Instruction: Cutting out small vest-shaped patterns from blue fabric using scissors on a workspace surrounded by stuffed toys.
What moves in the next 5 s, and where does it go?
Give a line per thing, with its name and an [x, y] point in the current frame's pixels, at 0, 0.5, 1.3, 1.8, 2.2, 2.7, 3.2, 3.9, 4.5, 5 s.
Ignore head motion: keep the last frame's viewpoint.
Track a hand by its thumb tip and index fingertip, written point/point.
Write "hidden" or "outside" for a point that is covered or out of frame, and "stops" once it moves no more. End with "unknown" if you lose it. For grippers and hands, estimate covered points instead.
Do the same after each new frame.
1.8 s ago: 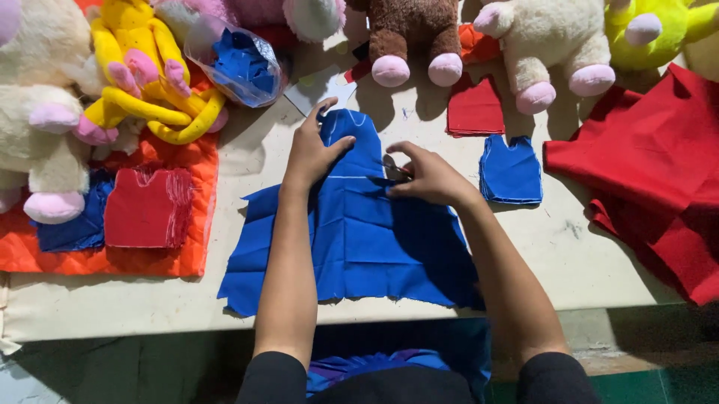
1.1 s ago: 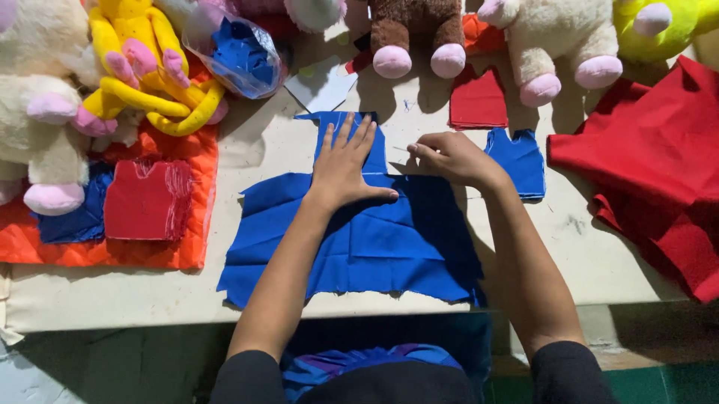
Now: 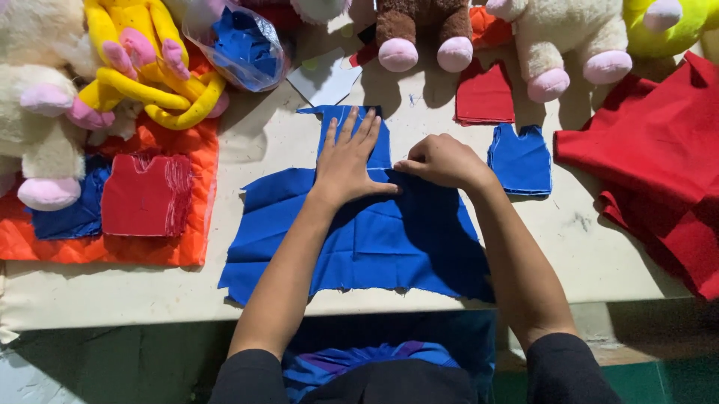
small dark scissors (thread snips): [401, 167] [396, 168] [390, 167] [390, 168] [412, 152] [402, 163] [392, 158] stops
left hand: [400, 192]/[380, 119] [395, 191]/[380, 118] [389, 190]/[380, 118] [389, 191]/[380, 118] [400, 192]/[377, 118] [384, 201]/[375, 127] [386, 190]/[384, 119] [391, 192]/[387, 119] stops
right hand: [399, 164]/[408, 174] [394, 166]/[406, 176] [388, 165]/[402, 176] [387, 165]/[401, 175] [407, 151]/[414, 162] [410, 163]/[406, 165] [395, 150]/[400, 167] [390, 155]/[401, 161] stops

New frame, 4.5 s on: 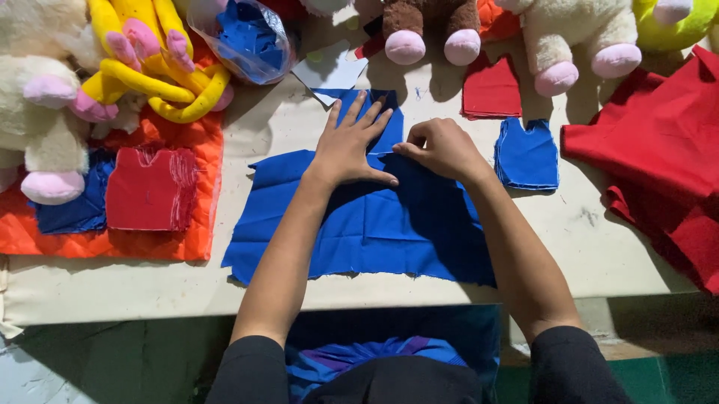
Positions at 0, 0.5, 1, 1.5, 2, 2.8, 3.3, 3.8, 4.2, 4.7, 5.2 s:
small dark scissors (thread snips): [399, 150] [396, 151] [391, 151] [385, 151] [404, 149] [377, 151] [369, 151] [369, 152] [377, 150] [365, 152] [361, 152]
left hand: [399, 185]/[393, 112] [399, 186]/[392, 110] [394, 184]/[393, 110] [387, 184]/[393, 110] [381, 188]/[379, 117] [377, 188]/[378, 116] [372, 187]/[379, 116] [372, 186]/[379, 116] [363, 188]/[365, 123] stops
right hand: [398, 148]/[410, 155] [395, 148]/[407, 154] [388, 147]/[400, 154] [382, 145]/[395, 153] [403, 145]/[412, 155] [374, 145]/[388, 155] [369, 144]/[380, 154] [368, 145]/[380, 154] [375, 140]/[389, 153] [361, 145]/[377, 157] [359, 146]/[372, 155]

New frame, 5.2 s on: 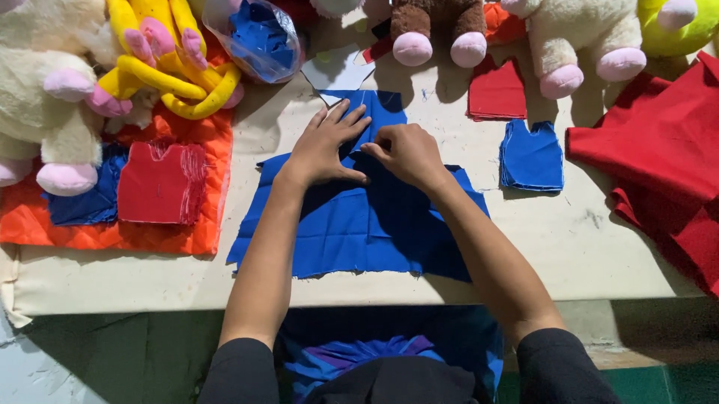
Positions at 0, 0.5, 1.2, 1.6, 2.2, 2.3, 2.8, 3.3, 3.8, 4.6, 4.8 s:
small dark scissors (thread snips): [367, 150] [377, 150] [443, 96] [443, 98] [438, 103] [458, 93] [449, 98] [434, 109] [439, 106] [440, 101] [449, 93]
left hand: [370, 185]/[371, 120] [372, 187]/[371, 119] [399, 121]/[380, 84] [404, 122]/[390, 93] [408, 160]/[400, 108] [408, 158]/[400, 108] [409, 148]/[400, 106] [408, 147]/[399, 107] [405, 147]/[395, 106] [406, 144]/[385, 95] [401, 144]/[376, 95]
right hand: [366, 145]/[379, 154] [373, 141]/[386, 152] [432, 106]/[438, 106] [428, 106]/[435, 109] [429, 116]/[425, 127] [440, 101]/[433, 107] [435, 109]/[427, 115] [426, 127]/[419, 133] [429, 119]/[419, 126] [436, 110]/[426, 119] [440, 102]/[430, 105]

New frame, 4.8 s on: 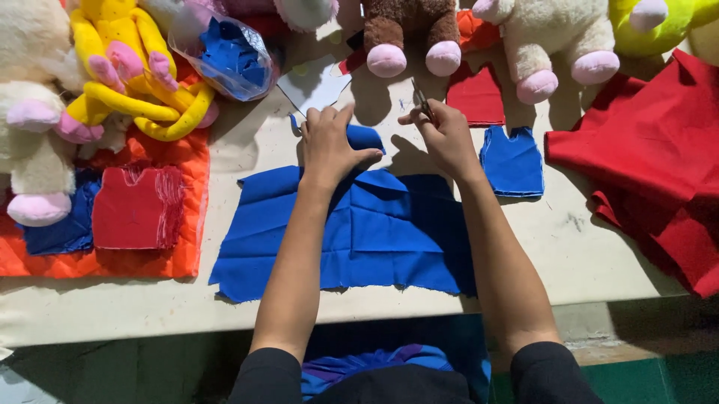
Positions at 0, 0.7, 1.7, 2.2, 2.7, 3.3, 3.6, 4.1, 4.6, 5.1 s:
small dark scissors (thread snips): [424, 104] [422, 98] [398, 105] [389, 119] [389, 119] [404, 106] [390, 120] [395, 115] [395, 112] [387, 119]
left hand: [381, 156]/[353, 107] [356, 100]/[340, 131] [363, 108]/[350, 105] [370, 114]/[354, 108] [375, 121]/[359, 111] [384, 129]/[368, 116] [369, 117]/[350, 103] stops
right hand: [416, 114]/[406, 117] [406, 107]/[403, 106] [401, 108]/[386, 120] [391, 113]/[384, 142] [394, 111]/[385, 138] [413, 99]/[401, 130] [393, 111]/[385, 141] [397, 110]/[390, 139] [398, 107]/[390, 139] [390, 112]/[382, 142]

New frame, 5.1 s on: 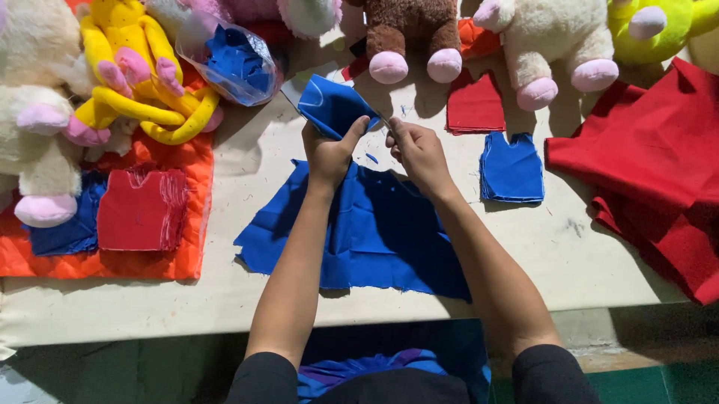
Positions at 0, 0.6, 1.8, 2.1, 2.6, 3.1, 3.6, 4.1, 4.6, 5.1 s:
small dark scissors (thread snips): [388, 125] [413, 110] [401, 120] [367, 152] [369, 144] [370, 139] [370, 137] [371, 135] [366, 147] [368, 143]
left hand: [368, 119]/[351, 109] [383, 123]/[370, 121] [361, 143]/[356, 99] [344, 129]/[346, 99] [350, 143]/[346, 98] [363, 140]/[349, 92] [360, 140]/[357, 101] [357, 144]/[351, 99] [360, 149]/[348, 93] [361, 148]/[348, 90]
right hand: [391, 117]/[383, 147] [395, 122]/[399, 124] [406, 112]/[391, 138] [375, 147]/[373, 181] [369, 141]/[361, 168] [374, 134]/[369, 154] [372, 135]/[365, 150] [377, 136]/[369, 154] [371, 146]/[365, 163] [374, 142]/[367, 162]

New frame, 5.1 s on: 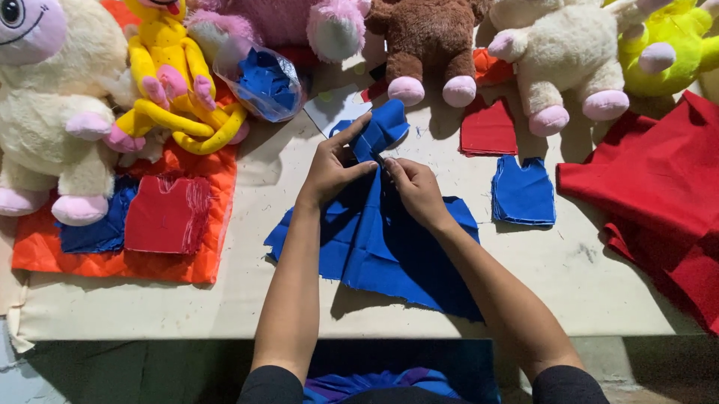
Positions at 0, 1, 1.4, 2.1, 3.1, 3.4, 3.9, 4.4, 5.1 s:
small dark scissors (thread snips): [383, 162] [386, 161] [390, 160] [390, 158] [389, 155] [389, 155] [401, 162] [399, 156] [402, 154]
left hand: [377, 166]/[368, 111] [373, 159]/[371, 113] [383, 168]/[379, 117] [388, 174]/[382, 114] [378, 152]/[371, 111] [374, 149]/[366, 114] [388, 159]/[377, 116] [398, 165]/[387, 118] [399, 165]/[386, 120]
right hand: [389, 161]/[381, 179] [392, 156]/[384, 181] [394, 155]/[385, 180] [394, 153]/[388, 180] [395, 151]/[386, 175] [404, 152]/[394, 179] [406, 154]/[402, 180] [403, 150]/[396, 178] [407, 144]/[399, 173]

